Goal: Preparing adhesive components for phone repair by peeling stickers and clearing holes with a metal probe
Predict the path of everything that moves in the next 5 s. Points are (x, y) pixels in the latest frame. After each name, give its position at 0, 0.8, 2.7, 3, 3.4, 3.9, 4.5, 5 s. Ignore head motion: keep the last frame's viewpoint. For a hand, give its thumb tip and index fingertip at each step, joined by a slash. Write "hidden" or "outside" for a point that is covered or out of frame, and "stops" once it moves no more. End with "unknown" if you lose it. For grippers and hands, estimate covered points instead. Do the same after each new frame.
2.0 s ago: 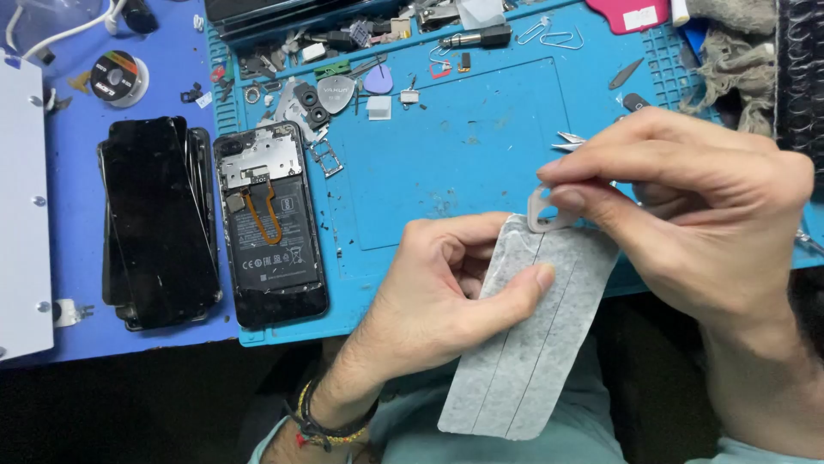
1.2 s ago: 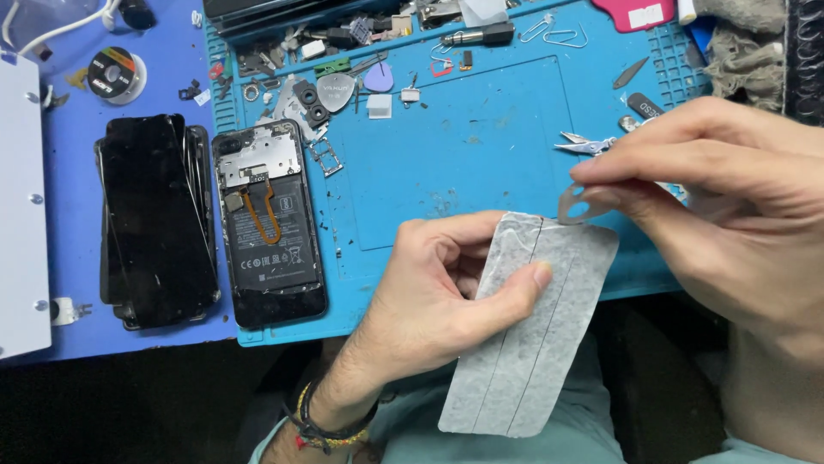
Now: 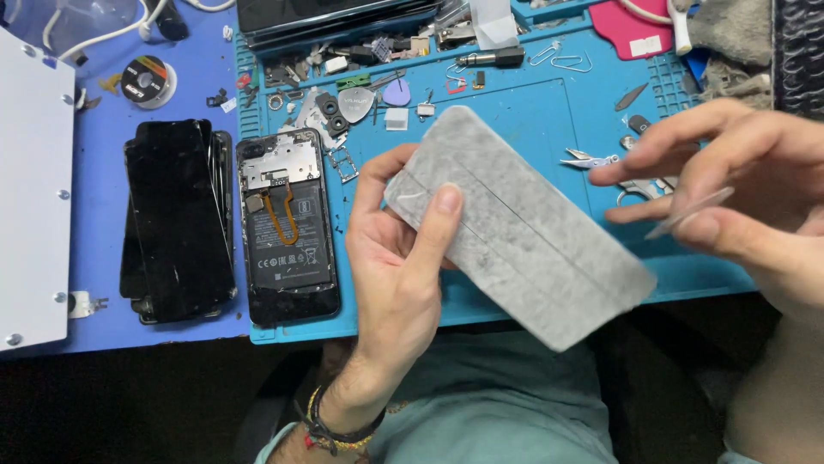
white paper-backed adhesive sheet: (519, 229) (667, 151) (667, 396) (547, 353) (494, 318) (484, 306) (481, 296) (481, 296)
small camera lens cutout sticker: (690, 213) (822, 134) (671, 354) (681, 168) (589, 202) (578, 234) (557, 238) (573, 238)
left hand: (451, 197)/(427, 160) (495, 233)/(463, 235) outside outside/(590, 431) (481, 365)/(513, 330) (463, 345)/(492, 321) (453, 357)/(479, 334) (438, 378)/(454, 377)
right hand: (682, 211)/(681, 192) (807, 132)/(806, 134) (687, 371)/(674, 357) (678, 169)/(682, 170) (578, 211)/(614, 190) (603, 263)/(608, 218) (585, 269)/(564, 252) (576, 251)/(581, 242)

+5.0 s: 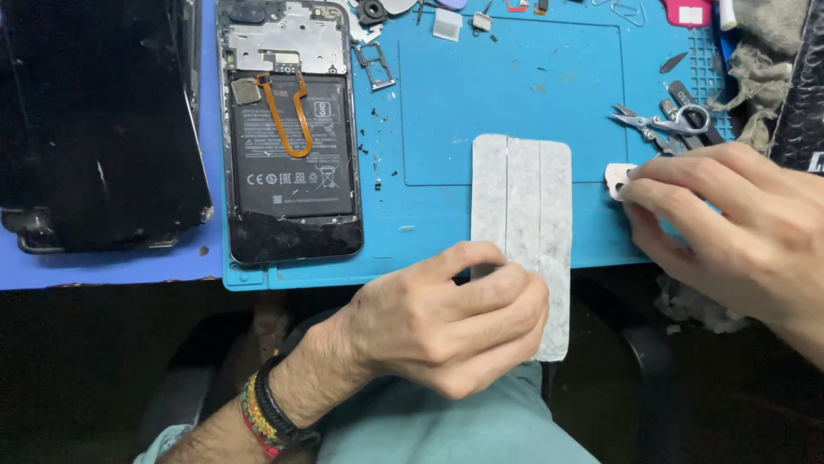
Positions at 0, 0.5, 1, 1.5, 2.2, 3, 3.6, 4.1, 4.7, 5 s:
small camera lens cutout sticker: (624, 182) (621, 190) (565, 232) (566, 239) (565, 250) (568, 244) (565, 204) (560, 201) (560, 171) (561, 171)
left hand: (534, 312)/(526, 315) (542, 309)/(552, 284) (541, 302)/(554, 277) (542, 299)/(534, 297) (546, 309)/(534, 307) (541, 311)/(517, 320) (539, 309)/(515, 326) stops
right hand: (625, 196)/(635, 186) (668, 224)/(630, 188) (599, 273)/(568, 235) (599, 281)/(561, 246) (608, 293)/(565, 255) (622, 286)/(565, 249) (614, 241)/(566, 207) (605, 230)/(562, 202) (600, 199)/(563, 173) (609, 207)/(563, 170)

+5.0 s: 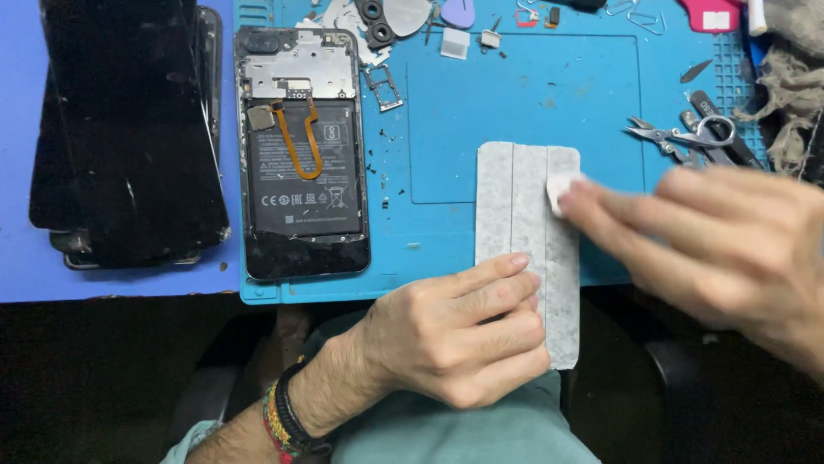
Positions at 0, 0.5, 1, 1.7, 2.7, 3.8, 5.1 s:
small camera lens cutout sticker: (566, 193) (557, 237) (558, 236) (529, 188) (512, 209) (480, 213) (485, 218)
left hand: (534, 337)/(513, 348) (534, 337)/(513, 351) (534, 332)/(512, 352) (525, 332)/(503, 353) (519, 336)/(497, 355) (512, 370)/(485, 380) (524, 422)/(504, 411)
right hand: (614, 231)/(568, 193) (600, 278)/(559, 237) (608, 277)/(565, 238) (567, 207)/(536, 192) (549, 242)/(517, 219) (505, 235)/(485, 221) (519, 240)/(486, 224)

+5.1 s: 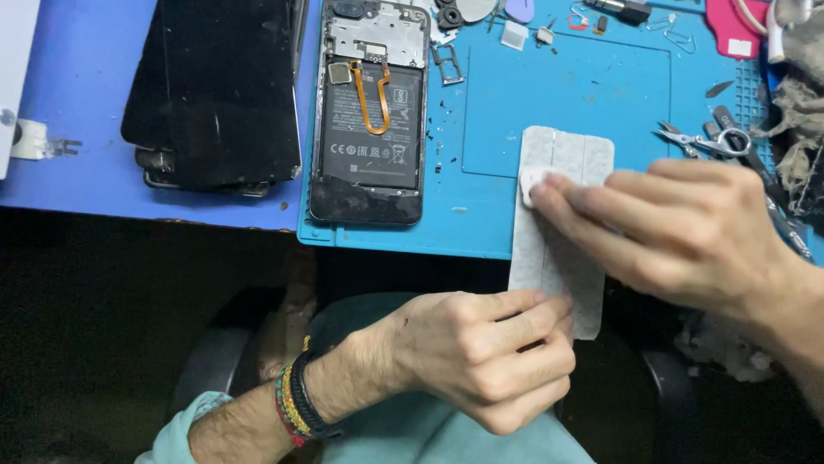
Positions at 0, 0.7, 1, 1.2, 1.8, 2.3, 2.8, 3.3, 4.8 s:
small camera lens cutout sticker: (537, 186) (532, 185) (532, 179) (535, 142) (538, 168) (548, 201) (548, 234) (560, 274) (576, 250)
left hand: (562, 367)/(535, 366) (563, 368)/(533, 363) (562, 367)/(538, 362) (560, 361)/(541, 358) (552, 364)/(535, 362) (562, 371)/(543, 365) (570, 388)/(552, 372) (580, 404)/(573, 383) (540, 282)/(538, 270)
right hand: (566, 208)/(538, 190) (559, 214)/(534, 192) (561, 206)/(533, 186) (555, 156)/(537, 154) (549, 194)/(537, 179) (574, 221)/(548, 207) (587, 261)/(550, 241) (604, 315)/(563, 280) (610, 282)/(574, 257)

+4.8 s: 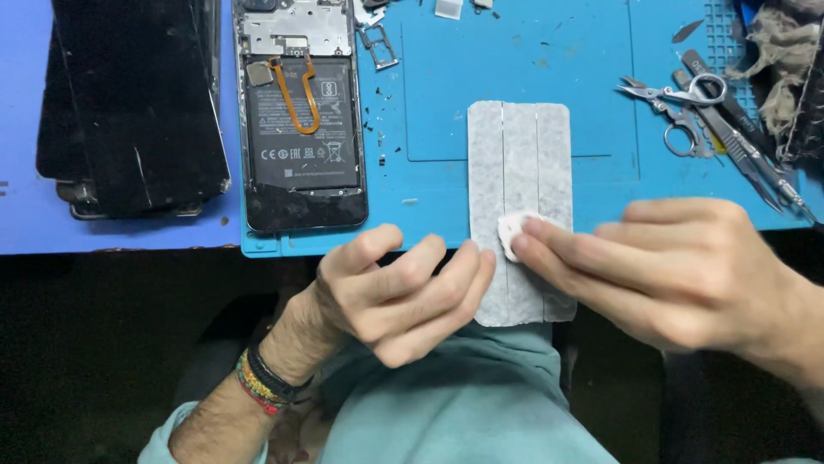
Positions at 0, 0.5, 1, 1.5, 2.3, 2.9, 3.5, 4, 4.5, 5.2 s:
white paper-backed adhesive sheet: (521, 213) (521, 213) (521, 213) (521, 213) (523, 211) (529, 252) (443, 221) (482, 165) (435, 191) (437, 201)
small camera lens cutout sticker: (518, 236) (540, 235) (549, 241) (498, 209) (560, 351) (604, 239) (641, 142) stops
thin metal probe: (775, 178) (775, 178) (775, 178) (775, 178) (775, 178) (775, 178) (775, 178) (775, 178) (775, 178) (747, 174)
left hand: (478, 276)/(483, 260) (485, 261)/(473, 273) (466, 268)/(463, 275) (459, 259)/(483, 276) (482, 240)/(498, 223) (509, 293)/(535, 275) (326, 317)/(300, 246) (478, 128)/(459, 98) (511, 153)/(450, 77) (509, 165)/(454, 95)
right hand: (561, 265)/(522, 242) (574, 265)/(543, 245) (590, 276)/(553, 251) (544, 256)/(505, 226) (653, 385)/(568, 328) (677, 176)/(664, 132) (773, 230)/(725, 221) (706, 296)/(650, 234) outside (793, 183)/(796, 179)

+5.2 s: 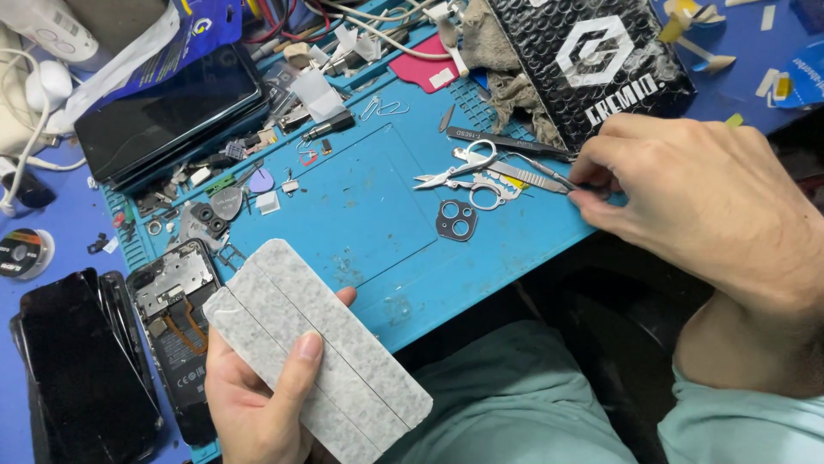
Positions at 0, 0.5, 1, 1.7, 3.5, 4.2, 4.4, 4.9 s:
white paper-backed adhesive sheet: (315, 354) (317, 353) (310, 347) (316, 348) (314, 363) (299, 372) (296, 376) (292, 380)
thin metal probe: (573, 187) (516, 145) (493, 123) (493, 123) hidden hidden hidden hidden
steel scalpel: (525, 173) (525, 173) (525, 173) (517, 164) (499, 155) (458, 228) (458, 228) (406, 225)
left hand: (312, 333)/(273, 289) (313, 336)/(279, 290) (314, 331)/(266, 285) (313, 330)/(275, 289) (253, 381)/(248, 306) (260, 367)/(242, 307) (254, 375)/(236, 280) (241, 383)/(232, 280)
right hand: (585, 195)/(592, 186) (550, 145)/(546, 140) (795, 68)/(780, 70) (612, 176)/(626, 183) (530, 198)/(508, 163) (445, 238)/(430, 220) (444, 242)/(425, 218) (422, 259)/(386, 143)

